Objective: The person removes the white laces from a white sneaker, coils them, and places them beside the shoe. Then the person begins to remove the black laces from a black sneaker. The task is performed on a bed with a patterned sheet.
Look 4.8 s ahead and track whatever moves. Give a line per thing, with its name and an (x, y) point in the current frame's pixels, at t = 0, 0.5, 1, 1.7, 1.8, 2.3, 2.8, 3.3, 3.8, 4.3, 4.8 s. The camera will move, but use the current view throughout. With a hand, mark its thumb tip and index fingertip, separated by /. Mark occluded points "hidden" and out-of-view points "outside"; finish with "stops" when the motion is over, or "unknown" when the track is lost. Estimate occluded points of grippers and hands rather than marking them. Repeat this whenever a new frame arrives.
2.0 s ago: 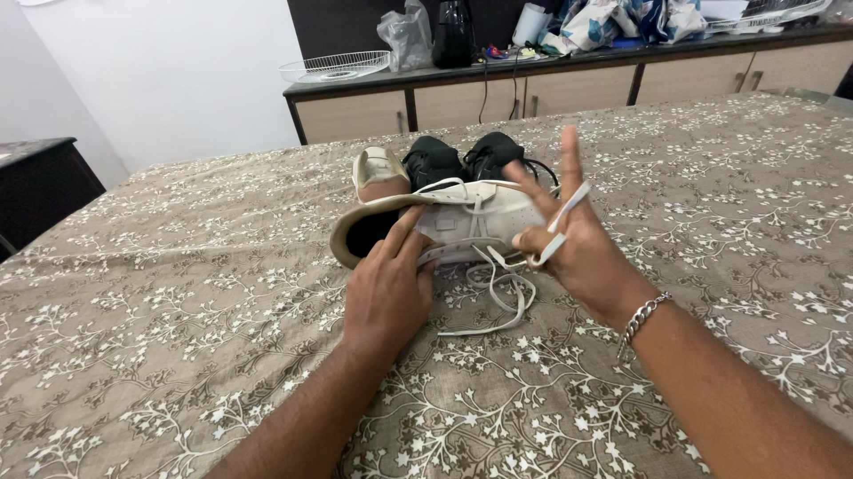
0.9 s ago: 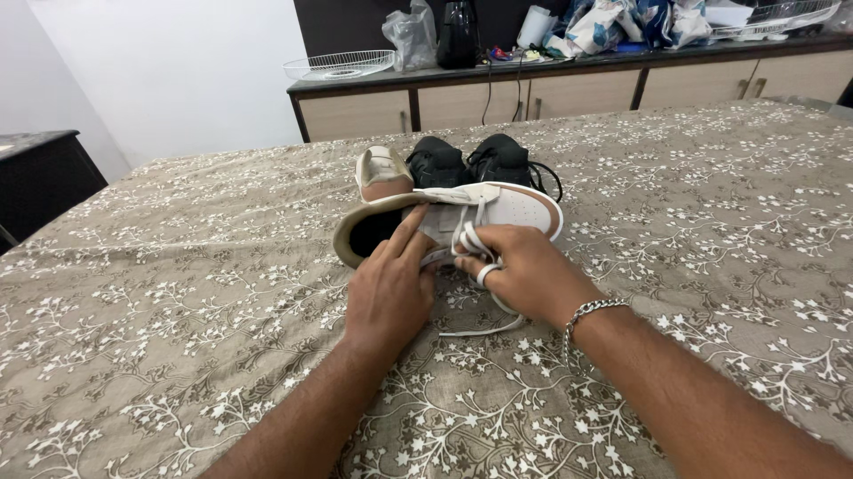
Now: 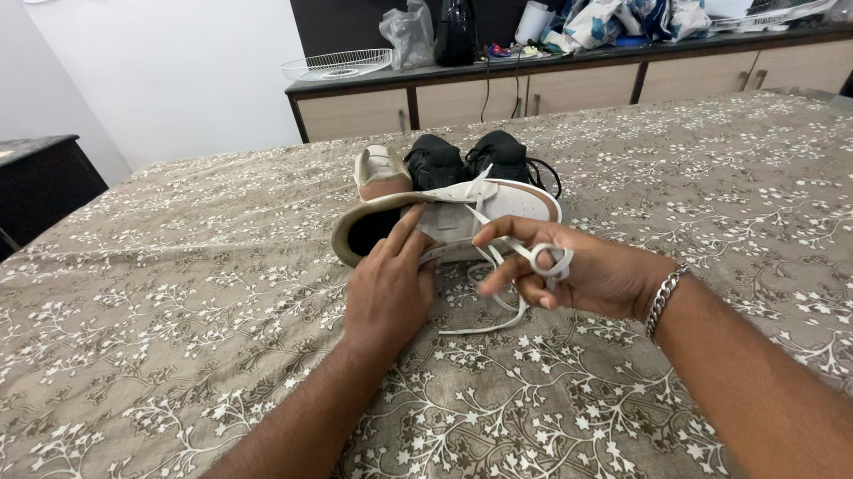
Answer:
white shoelace: (517, 259) (501, 259) (480, 280) (526, 272) (527, 275) (514, 275) (488, 268) (484, 261) (486, 269) (486, 260) (493, 262)
left hand: (427, 268)/(419, 233) (428, 268)/(420, 231) (427, 271)/(420, 235) (433, 267)/(427, 234) (436, 272)/(432, 233) (428, 263)/(435, 248) (425, 274)/(448, 267) (427, 276)/(444, 264) (422, 276)/(438, 257) (425, 275)/(438, 251) (471, 286)/(457, 268)
right hand: (526, 248)/(485, 238) (504, 248)/(500, 209) (471, 306)/(491, 298) (585, 234)/(595, 218) (581, 264)/(586, 228) (525, 247)/(524, 235) (475, 242)/(487, 245) (472, 239)/(482, 242) (465, 246)/(474, 244) (479, 235)/(488, 240) (495, 257)/(516, 254)

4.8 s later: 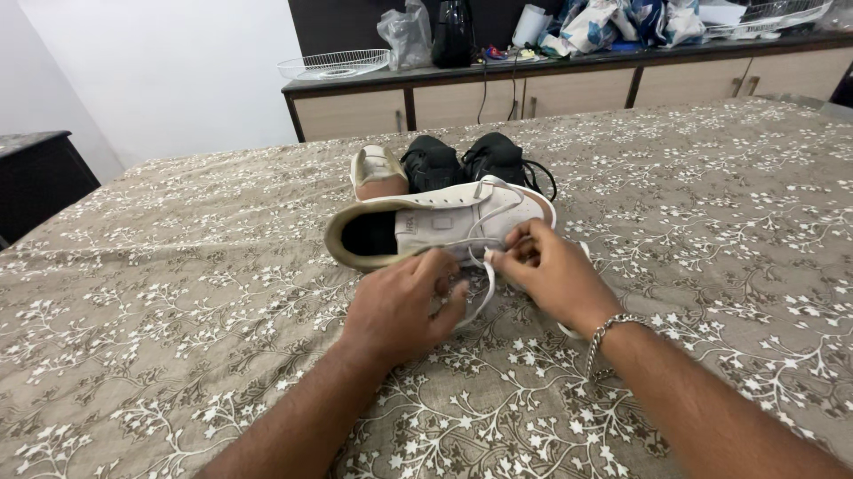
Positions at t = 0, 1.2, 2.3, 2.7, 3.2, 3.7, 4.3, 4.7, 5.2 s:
white shoelace: (488, 263) (472, 300) (503, 254) (476, 244) (473, 254) (473, 256) (470, 252) (473, 251) (487, 226)
left hand: (466, 288)/(452, 269) (426, 228)/(431, 235) (435, 264)/(439, 228) (427, 274)/(444, 237) (431, 275)/(452, 256) (424, 279)/(450, 259) (422, 275)/(449, 259) (419, 283)/(450, 258) (430, 281)/(451, 259)
right hand: (490, 258)/(511, 256) (478, 319)/(485, 304) (482, 305)/(489, 294) (504, 251)/(476, 238) (485, 247)/(476, 237) (488, 246)/(481, 237) (467, 240)/(474, 227) (466, 231)/(490, 217) (471, 230)/(503, 222)

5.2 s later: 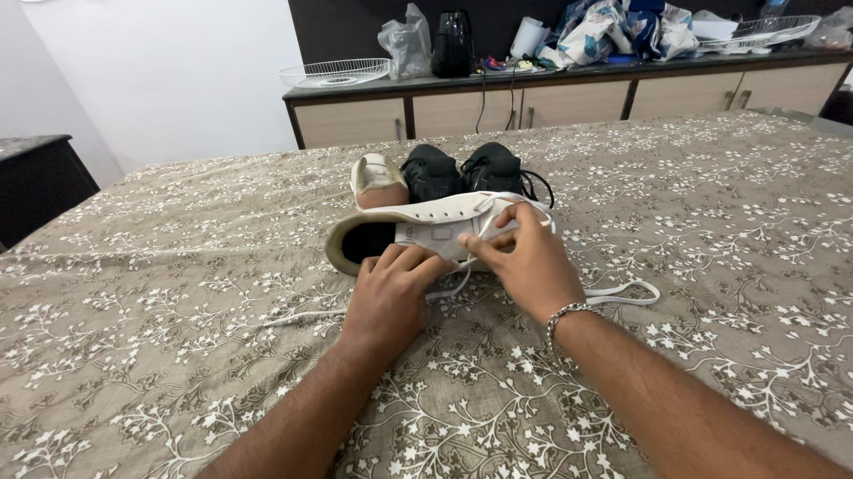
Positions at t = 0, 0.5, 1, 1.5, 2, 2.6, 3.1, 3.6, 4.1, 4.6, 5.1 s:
white shoelace: (485, 234) (478, 235) (476, 241) (488, 236) (497, 224) (493, 226) (503, 222) (510, 212) (511, 220) (516, 213) (520, 221)
left hand: (429, 288)/(449, 267) (415, 283)/(447, 267) (415, 282)/(444, 267) (417, 285)/(445, 265) (428, 280)/(445, 261) (417, 280)/(448, 252) (419, 274)/(448, 256) (418, 281)/(449, 259) (424, 282)/(451, 259) (421, 289)/(452, 261) (412, 280)/(447, 260)
right hand: (469, 239)/(501, 231) (466, 247)/(484, 230) (462, 252)/(485, 246) (465, 246)/(493, 238) (474, 235)/(496, 216) (466, 236)/(489, 233) (473, 236)/(497, 227) (470, 236)/(495, 226) (473, 235)/(498, 226) (471, 240)/(499, 220) (467, 248)/(485, 223)

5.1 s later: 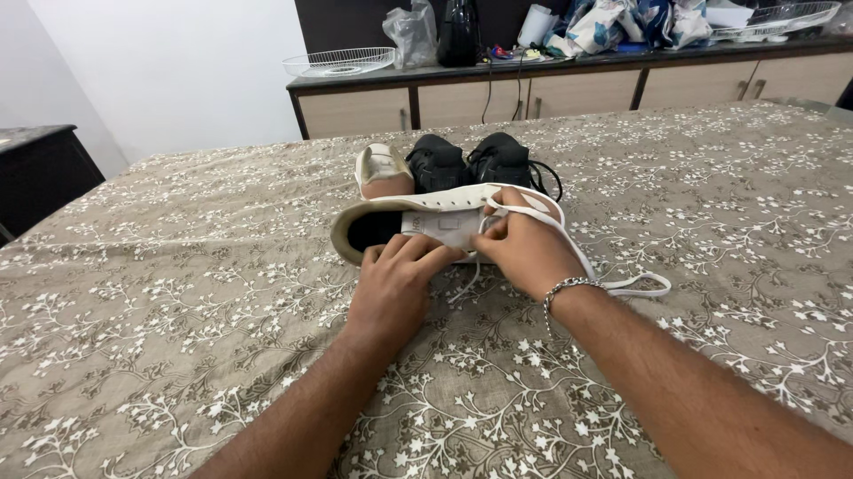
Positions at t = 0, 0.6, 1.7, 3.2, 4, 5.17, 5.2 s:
white shoelace: (526, 213) (549, 217) (501, 258) (485, 229) (485, 220) (490, 230) (489, 231)
left hand: (417, 272)/(453, 252) (430, 263)/(453, 234) (428, 179)/(438, 172) (404, 228)/(407, 206) (449, 219)/(438, 196) (445, 266)/(445, 229) (446, 266)/(445, 229)
right hand: (473, 240)/(491, 214) (559, 164)/(557, 181) (527, 194)/(531, 194) (493, 230)/(501, 229) (467, 228)/(492, 219) (488, 226)/(486, 226) (487, 228)/(485, 227)

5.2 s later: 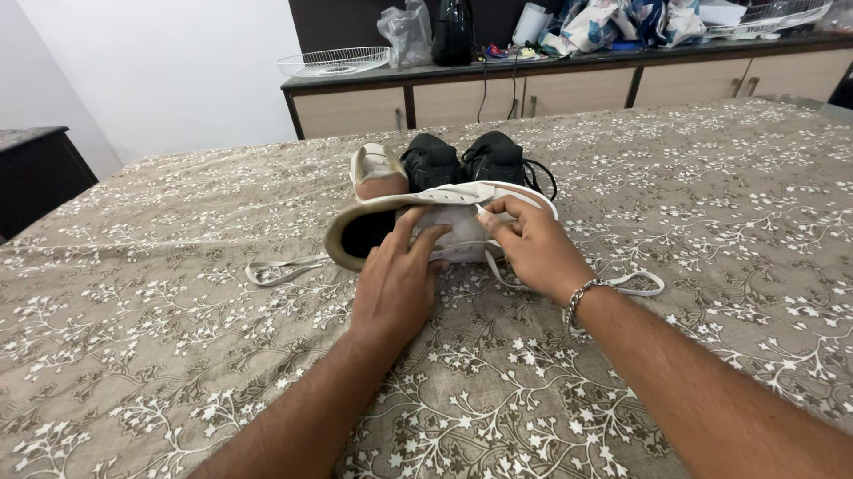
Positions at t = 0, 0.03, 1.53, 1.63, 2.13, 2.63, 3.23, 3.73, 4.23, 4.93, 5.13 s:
white shoelace: (485, 229) (484, 230) (517, 230) (512, 238) (509, 229) (494, 243) (513, 234) (485, 257) (540, 230) (532, 227) (499, 248)
left hand: (441, 266)/(441, 229) (441, 265)/(440, 229) (440, 268)/(434, 243) stops
right hand: (483, 225)/(481, 225) (483, 227)/(480, 226) (585, 174)/(579, 197) (555, 181)/(534, 224) (520, 201)/(522, 193) (506, 223)/(508, 228) (494, 217)/(522, 165) (462, 288)/(464, 287) (634, 164)/(613, 210) (527, 215)/(532, 184) (477, 250)/(468, 247)

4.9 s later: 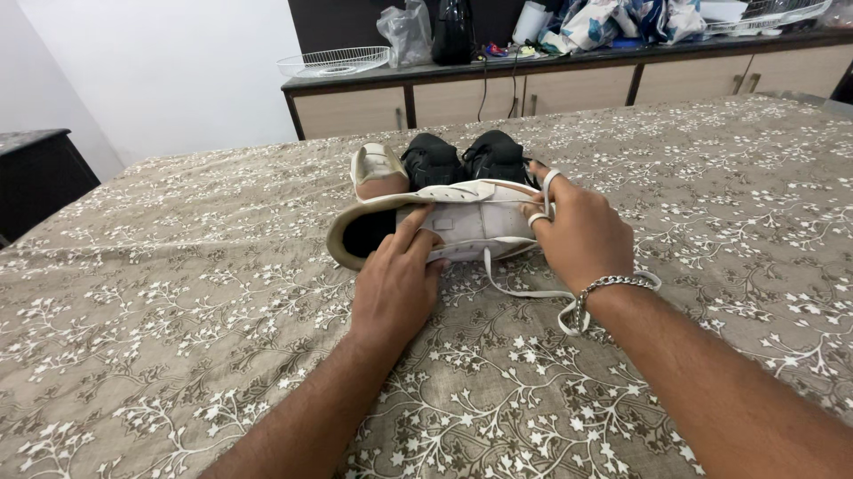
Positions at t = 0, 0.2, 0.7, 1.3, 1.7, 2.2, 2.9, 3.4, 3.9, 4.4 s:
white shoelace: (533, 226) (500, 247) (513, 233) (509, 257) (564, 246) (543, 242) (484, 271) (514, 255) (532, 227) (514, 261)
left hand: (442, 267)/(429, 243) (433, 274)/(428, 242) (441, 268)/(429, 241) (437, 271)/(430, 241) (442, 268)/(428, 242) (443, 268)/(428, 243) (435, 274)/(426, 233) (453, 238)/(448, 225) (434, 178)/(445, 191) (480, 271)/(481, 222)
right hand: (528, 214)/(533, 183) (478, 250)/(469, 246) (502, 212)/(509, 196) (489, 259)/(489, 257) (678, 176)/(650, 233) (530, 204)/(617, 99) (450, 317)/(445, 308) (521, 273)/(505, 255) (624, 185)/(608, 198) (493, 204)/(482, 232)

